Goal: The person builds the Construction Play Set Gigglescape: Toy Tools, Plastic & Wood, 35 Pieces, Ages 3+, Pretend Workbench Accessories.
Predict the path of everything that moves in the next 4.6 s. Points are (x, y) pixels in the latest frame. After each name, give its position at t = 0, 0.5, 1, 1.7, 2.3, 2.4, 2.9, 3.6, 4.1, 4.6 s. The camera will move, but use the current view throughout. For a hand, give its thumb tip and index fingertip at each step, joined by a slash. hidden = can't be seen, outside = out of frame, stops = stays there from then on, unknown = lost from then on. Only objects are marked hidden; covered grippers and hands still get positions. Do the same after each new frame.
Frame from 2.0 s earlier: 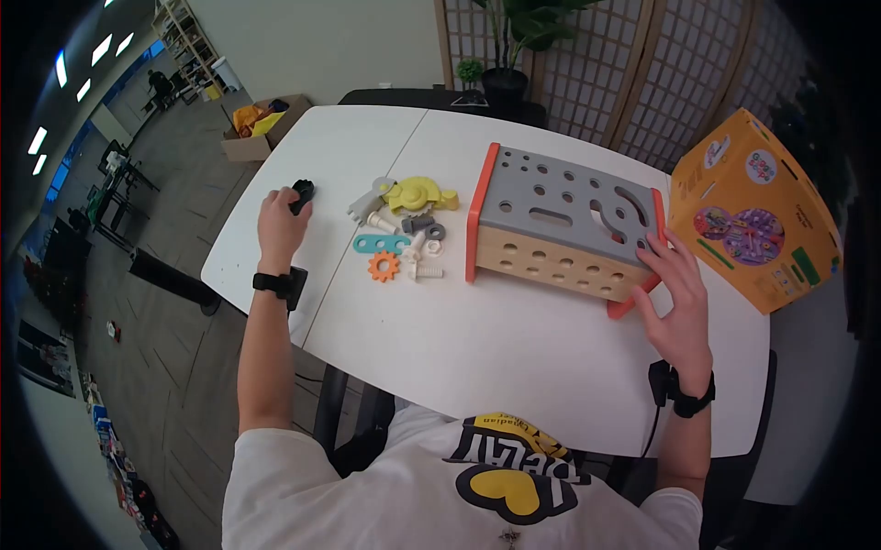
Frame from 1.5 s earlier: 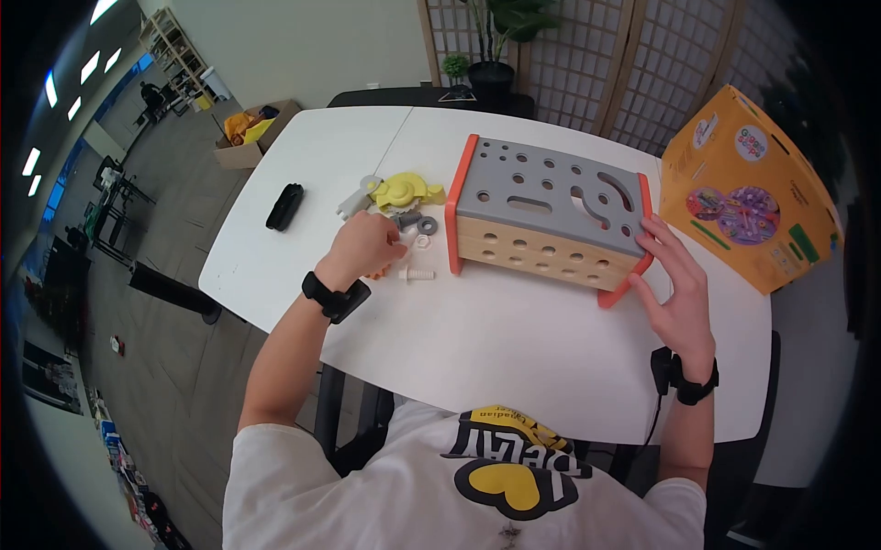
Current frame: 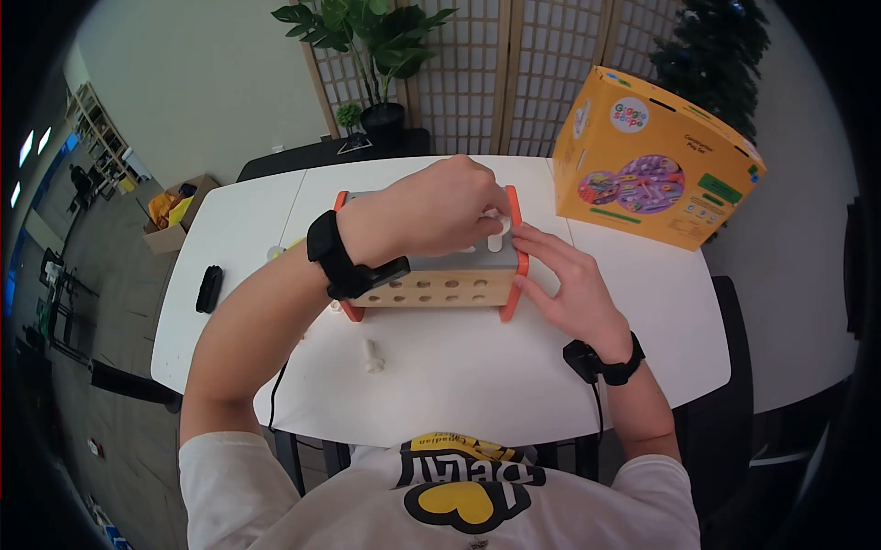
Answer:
left hand: (492, 226)/(498, 219) (500, 228)/(505, 218) (499, 225)/(505, 212) (486, 230)/(494, 225) (502, 239)/(508, 234) (506, 236)/(509, 230) (496, 228)/(502, 226) (487, 228)/(490, 228) (490, 235)/(492, 230) (489, 235)/(487, 232)

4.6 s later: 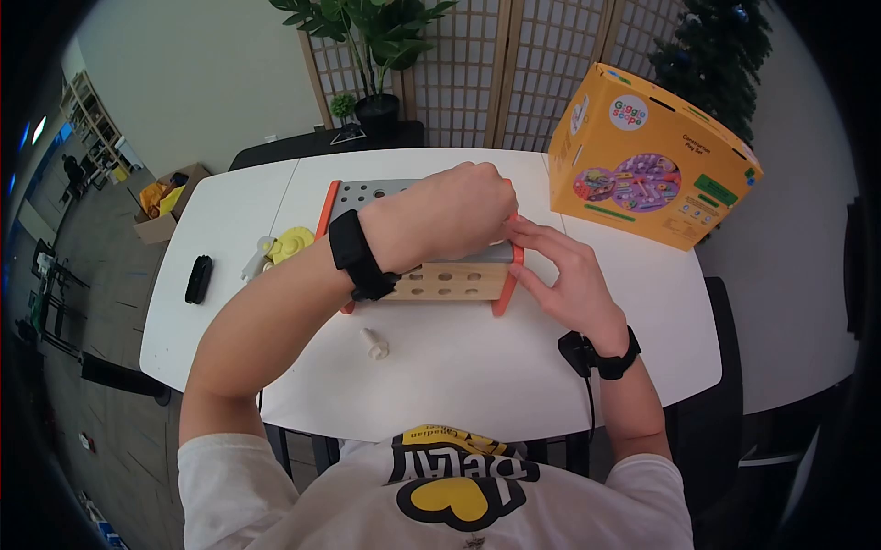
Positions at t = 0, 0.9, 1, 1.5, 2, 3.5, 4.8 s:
left hand: (485, 227)/(484, 224) (492, 228)/(485, 220) (498, 237)/(494, 226) (496, 235)/(488, 225) (492, 237)/(490, 232) (491, 229)/(488, 222) (295, 212)/(299, 205)

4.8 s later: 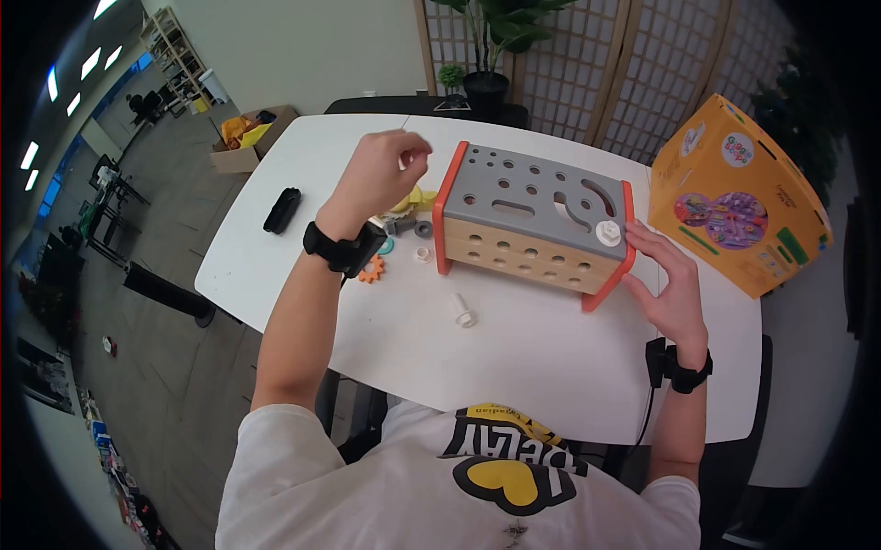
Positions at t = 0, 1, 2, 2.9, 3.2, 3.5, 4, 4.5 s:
wooden toy workbench with orange ends: (533, 225) (533, 225) (533, 225) (593, 224) (634, 232) (612, 223) (604, 238) (599, 265)
white toy bolt: (608, 232) (608, 232) (608, 232) (638, 175) (619, 129) hidden hidden hidden
gray toy bolt: hidden (544, 220) (636, 260) (771, 262) hidden (709, 185) (637, 184) (592, 227)
left hand: (424, 161)/(428, 156) (479, 244)/(480, 218) (564, 270)/(578, 232) (610, 255)/(608, 194) (641, 217)/(626, 171) (573, 162)/(575, 152) (548, 169)/(570, 184) (540, 207)/(552, 235)
right hand: (631, 279)/(629, 237) (631, 279)/(629, 239) (631, 279)/(629, 240) (705, 247)/(699, 208) (730, 257)/(701, 210) (721, 246)/(697, 176) (667, 264)/(662, 203) (668, 292)/(655, 240)

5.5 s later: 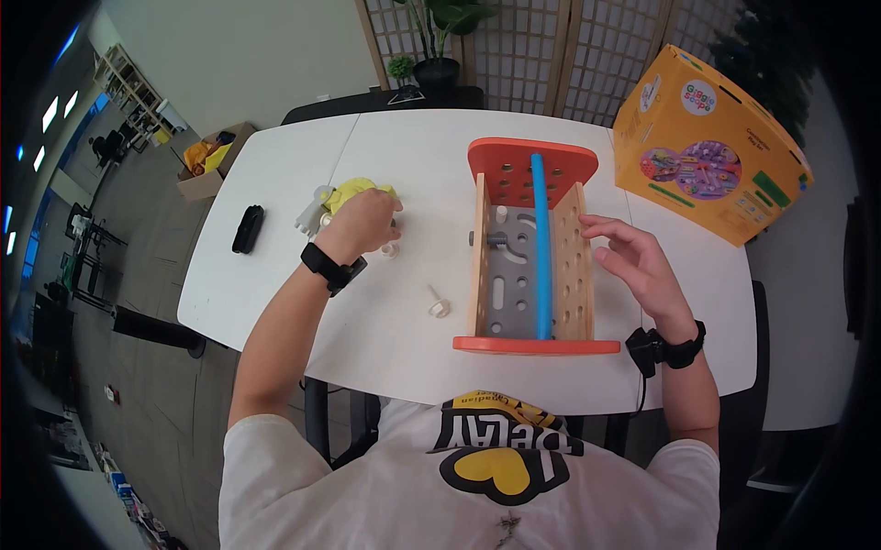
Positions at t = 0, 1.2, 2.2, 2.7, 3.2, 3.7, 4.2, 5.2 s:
gray toy nut: hidden (557, 199) (516, 235) (506, 240) stops
left hand: (393, 234)/(394, 216) (555, 206)/(550, 184) (489, 237)/(468, 230) unknown
right hand: (598, 255)/(583, 237) (568, 219)/(564, 188) (523, 239)/(526, 232) (513, 235)/(517, 232) (510, 232)/(525, 258) (506, 230)/(518, 248) (508, 239)/(516, 249) (509, 219)/(515, 242)

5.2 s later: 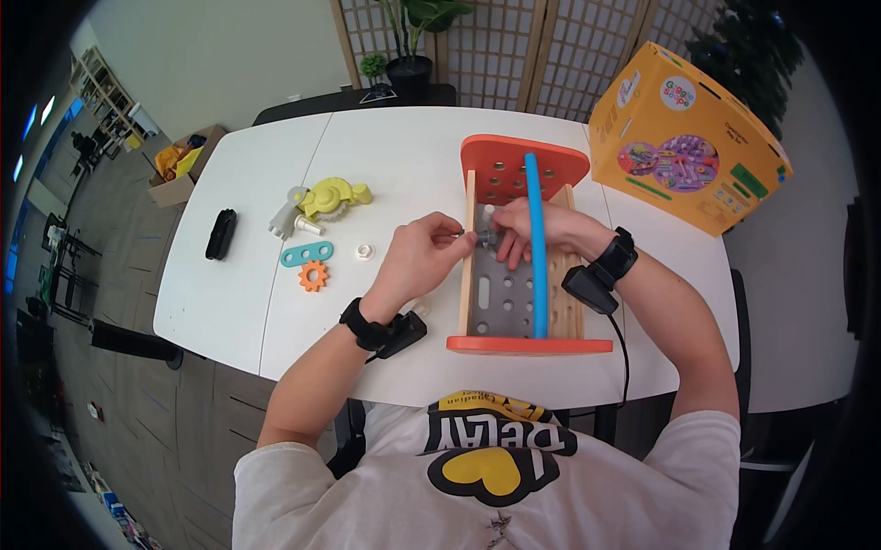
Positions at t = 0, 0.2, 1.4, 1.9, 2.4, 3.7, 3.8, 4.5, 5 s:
right hand: (489, 216)/(495, 238) (485, 234)/(497, 232) (485, 215)/(496, 239) (486, 222)/(496, 251) (486, 227)/(496, 256) (484, 226)/(496, 252) (481, 231)/(492, 244) (484, 245)/(493, 243) (481, 240)/(489, 240)

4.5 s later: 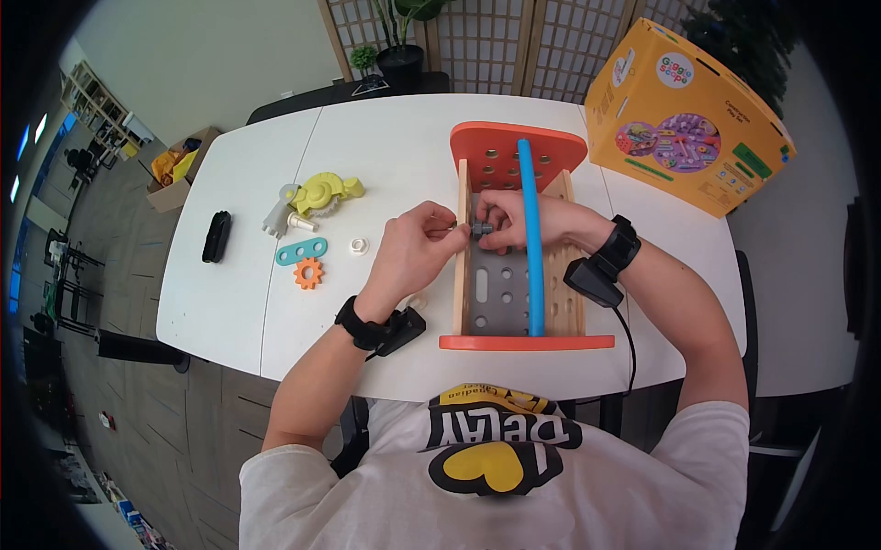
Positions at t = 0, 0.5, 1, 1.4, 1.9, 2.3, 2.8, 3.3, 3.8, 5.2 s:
wooden toy workbench with orange ends: (516, 256) (516, 256) (516, 256) (516, 256) (516, 256) (516, 256) (516, 256) (528, 244) (519, 223) (498, 162)
white toy bolt: hidden hidden hidden hidden hidden (494, 200) (494, 200) (541, 196) (555, 201) (574, 144)
gray toy bolt: (471, 228) (470, 229) (470, 231) (469, 231) (468, 230) (473, 226) (486, 222) (520, 205) hidden (533, 188)
gray toy nut: (478, 228) (476, 229) (474, 233) (475, 232) (473, 230) (484, 225) (484, 225) (514, 202) hidden hidden
left hand: (465, 230)/(449, 226) (465, 231)/(449, 226) (465, 231)/(449, 227) (465, 232)/(450, 226) (463, 232)/(448, 227) (470, 225)/(454, 218) (476, 339)/(480, 295) (425, 252)/(416, 226) (401, 190)/(423, 234) (380, 191)/(391, 165)
right hand: (478, 234)/(488, 231) (475, 229)/(483, 228) (474, 226)/(480, 227) (475, 231)/(483, 237) (472, 230)/(487, 239) (500, 227)/(499, 216) (599, 137)/(595, 126) (614, 159)/(616, 172) (615, 145)/(581, 167) (575, 214)/(602, 138)

